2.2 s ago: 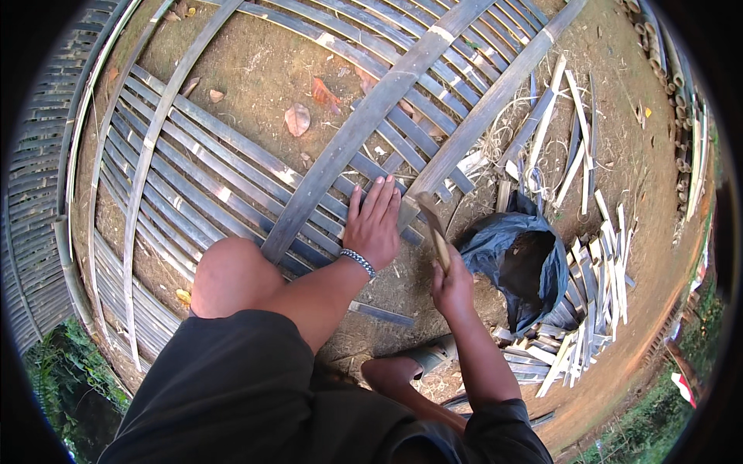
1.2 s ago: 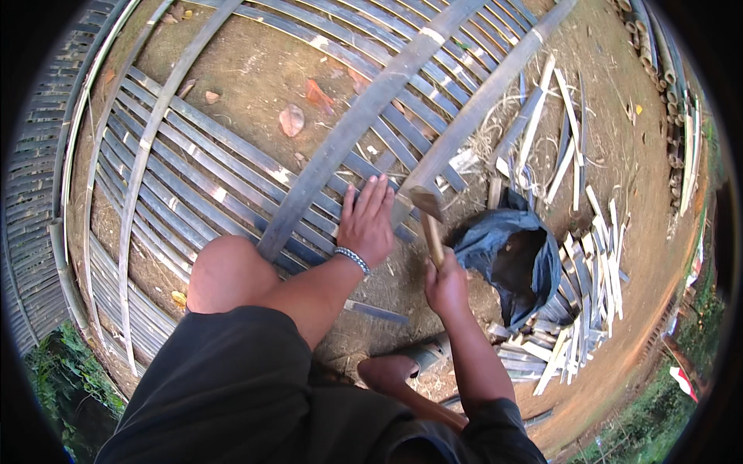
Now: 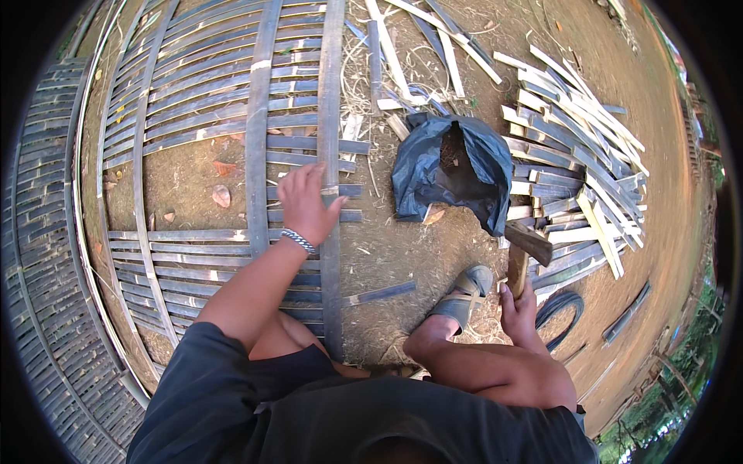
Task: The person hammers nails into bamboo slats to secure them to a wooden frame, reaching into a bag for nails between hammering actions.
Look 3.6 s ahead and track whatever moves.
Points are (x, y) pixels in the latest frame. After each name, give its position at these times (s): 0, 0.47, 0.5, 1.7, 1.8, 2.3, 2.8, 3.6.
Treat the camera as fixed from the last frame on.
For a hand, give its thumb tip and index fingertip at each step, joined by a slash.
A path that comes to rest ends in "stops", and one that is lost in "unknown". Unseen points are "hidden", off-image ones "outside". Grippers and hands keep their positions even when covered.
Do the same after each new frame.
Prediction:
hatchet-style hammer with wooden handle: (519, 263) (522, 275) (521, 277) (493, 244) (446, 195) (370, 145) (385, 146) (384, 147)
left hand: (347, 198)/(331, 172) (437, 151)/(434, 148) (436, 150)/(433, 146) (367, 199)/(373, 195) (293, 190)/(294, 178) (258, 167)/(245, 149) (260, 177)/(250, 161) (260, 176)/(247, 161)
right hand: (502, 285)/(507, 280) (506, 302)/(511, 297) (506, 303)/(510, 299) (476, 283)/(482, 274) (434, 245)/(440, 236) (351, 166)/(360, 162) (361, 165)/(370, 160) (360, 166)/(368, 161)

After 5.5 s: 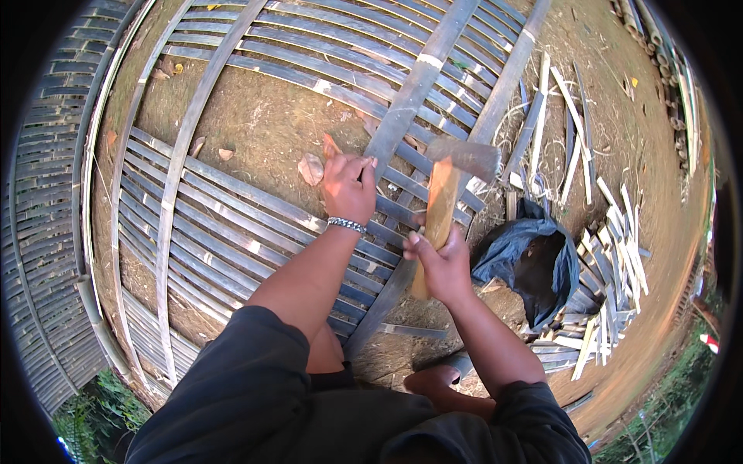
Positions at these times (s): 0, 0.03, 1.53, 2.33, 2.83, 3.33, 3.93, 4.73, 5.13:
hatchet-style hammer with wooden handle: (443, 195) (440, 195) (424, 184) (413, 144) (407, 145) (403, 144) (427, 180) (425, 174) (439, 172)
left hand: (372, 162)/(369, 160) (371, 163)/(368, 161) (373, 169)/(373, 166) (370, 170)/(361, 144) (367, 169)/(360, 146) (369, 172)/(360, 154) (368, 173)/(366, 162) stops
right hand: (413, 235)/(418, 221) (412, 237)/(417, 224) (433, 221)/(429, 184) (414, 192)/(424, 160) (414, 193)/(422, 166) (414, 191)/(420, 163) (429, 217)/(433, 190) (434, 211)/(434, 179) (439, 210)/(440, 182)

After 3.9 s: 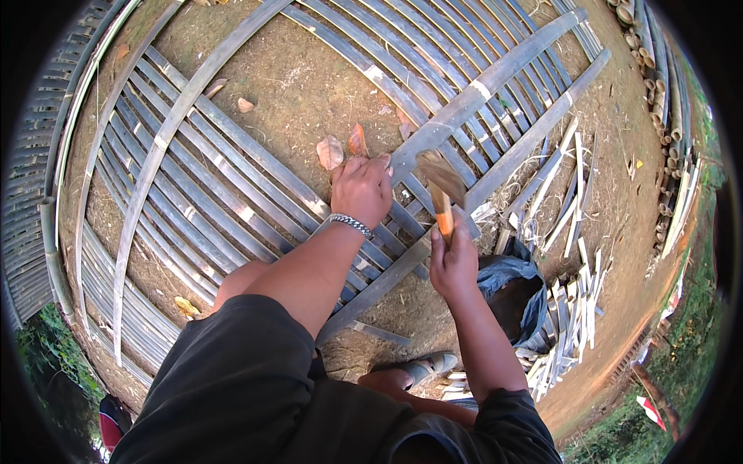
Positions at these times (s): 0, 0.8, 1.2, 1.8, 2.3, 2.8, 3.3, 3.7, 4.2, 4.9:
hatchet-style hammer with wooden handle: (441, 197) (443, 192) (459, 195) (446, 197) (427, 188) (434, 186) (440, 159) (431, 155) (431, 157) (424, 150)
left hand: (385, 172)/(387, 161) (383, 171)/(386, 161) (383, 171)/(385, 162) (381, 172)/(380, 168) (377, 171)/(375, 167) (379, 174)/(377, 169) (386, 171)/(385, 151) (393, 172)/(392, 143) (390, 170)/(389, 143) (385, 170)/(381, 143)
right hand: (433, 232)/(444, 209) (441, 228)/(451, 199) (447, 229)/(457, 205) (434, 232)/(443, 209) (428, 228)/(436, 200) (436, 225)/(442, 193) (431, 201)/(447, 185) (426, 200)/(443, 184) (424, 203)/(439, 190) (421, 198)/(435, 186)

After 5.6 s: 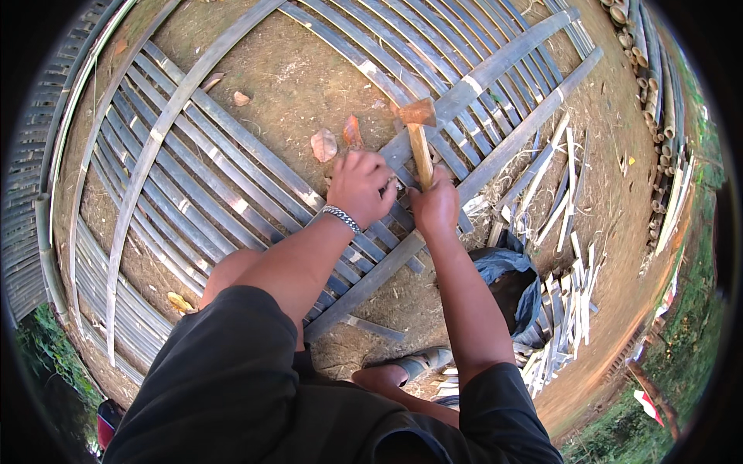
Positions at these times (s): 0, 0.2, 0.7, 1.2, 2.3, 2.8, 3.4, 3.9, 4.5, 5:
hatchet-style hammer with wooden handle: (419, 143) (420, 145) (429, 147) (429, 146) (427, 178) (449, 197) (509, 243) (421, 177) (476, 199) (470, 233)
left hand: (390, 185)/(390, 166) (390, 216)/(400, 187) (397, 225)/(408, 192) (398, 225)/(405, 193) (396, 221)/(399, 188) (394, 225)/(396, 192) (395, 225)/(397, 190) (396, 225)/(398, 189) (395, 205)/(396, 174) (389, 149)/(375, 148)
right hand: (411, 190)/(424, 177) (413, 189)/(425, 178) (416, 190)/(429, 183) (415, 190)/(429, 181) (436, 209)/(440, 186) (437, 221)/(445, 194) (436, 218)/(440, 205) (426, 213)/(436, 204) (450, 222)/(460, 222) (442, 244)/(445, 246)

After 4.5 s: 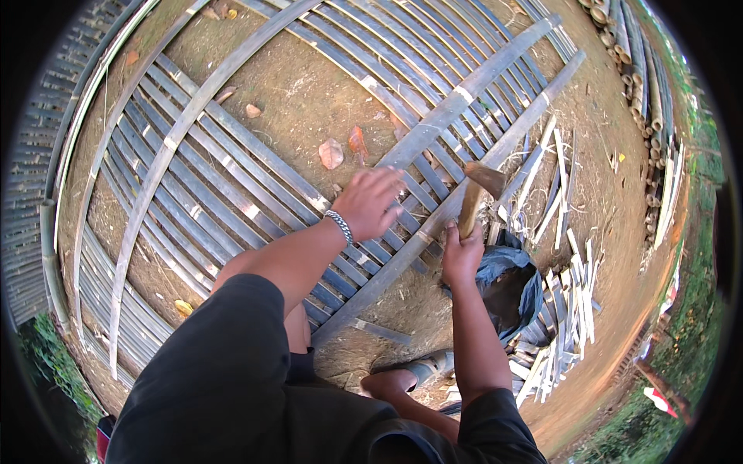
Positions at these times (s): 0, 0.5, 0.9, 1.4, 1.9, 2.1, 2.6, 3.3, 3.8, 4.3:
hatchet-style hammer with wooden handle: (474, 201) (470, 234) (448, 231) (442, 235) (437, 230) (438, 218) (423, 205) (413, 192) (402, 188) (528, 233)
left hand: (398, 209)/(398, 180) (390, 158)/(378, 158) (388, 158)/(379, 151) (388, 159)/(378, 153) (359, 158)/(352, 145) (339, 151)/(312, 139) (344, 157)/(316, 144) unknown
right hand: (451, 224)/(460, 224) (444, 246)/(447, 248) (428, 253)/(433, 254) (422, 252)/(423, 256) (418, 248)/(419, 250) (419, 240)/(420, 242) (437, 233)/(437, 208) (435, 223)/(434, 200) (425, 215)/(431, 207) (510, 256)/(508, 254)

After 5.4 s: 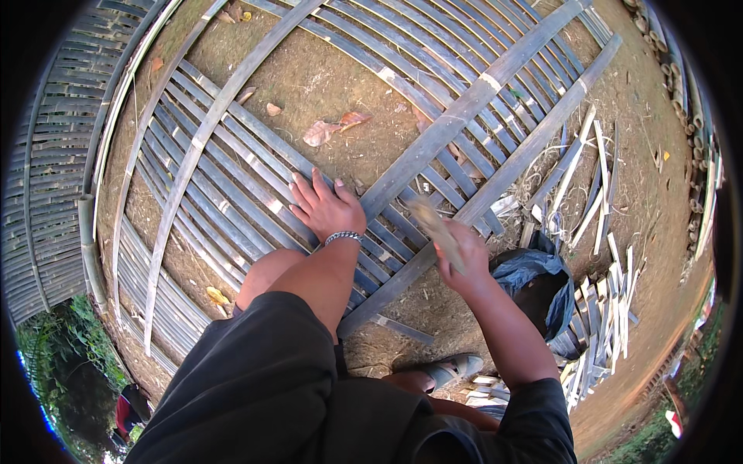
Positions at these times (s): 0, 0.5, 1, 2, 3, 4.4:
hatchet-style hammer with wooden handle: (439, 234) (407, 215) (505, 310) (487, 363) (498, 383) (483, 386)
left hand: (337, 183)/(312, 170) (337, 184)/(312, 169) (335, 181)/(312, 168) (394, 137)/(394, 126) (505, 285)/(508, 281) (531, 261)/(531, 260)
right hand: (432, 241)/(437, 216) (424, 246)/(429, 228) (501, 337)/(513, 316) (473, 382)/(477, 377) (481, 393)/(485, 387) (466, 401)/(469, 394)

